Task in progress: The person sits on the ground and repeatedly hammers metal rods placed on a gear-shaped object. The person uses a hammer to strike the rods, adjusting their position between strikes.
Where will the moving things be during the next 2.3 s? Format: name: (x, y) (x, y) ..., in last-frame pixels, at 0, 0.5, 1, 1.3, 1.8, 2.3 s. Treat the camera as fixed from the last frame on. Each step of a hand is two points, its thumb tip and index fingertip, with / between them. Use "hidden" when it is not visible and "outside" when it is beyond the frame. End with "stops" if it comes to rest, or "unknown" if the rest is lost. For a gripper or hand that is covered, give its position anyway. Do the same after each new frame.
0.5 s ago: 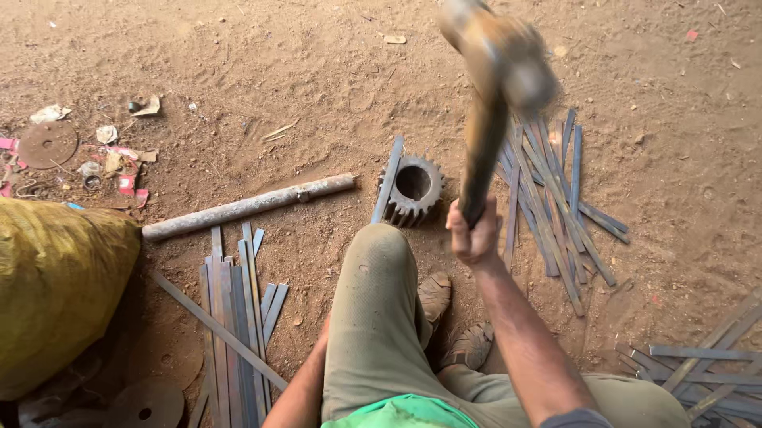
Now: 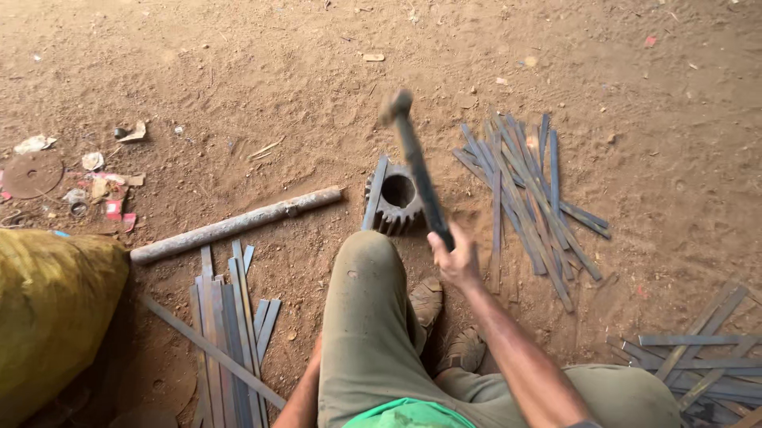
hammer with dark handle: (416, 160) (404, 197) (431, 148) (432, 197) (483, 279) (485, 272)
flat metal strip: (374, 199) (375, 198) (376, 198) (377, 193) (415, 78) (412, 179)
left hand: (350, 322)/(354, 320) (346, 324)/(345, 327) (337, 359)/(332, 364) (331, 341)/(327, 362) (384, 197)/(373, 199) (407, 215)/(401, 215)
right hand: (431, 236)/(433, 234) (419, 247)/(419, 249) (433, 226)/(437, 201) (438, 248)/(441, 233) (474, 302)/(474, 300) (465, 292)/(472, 291)

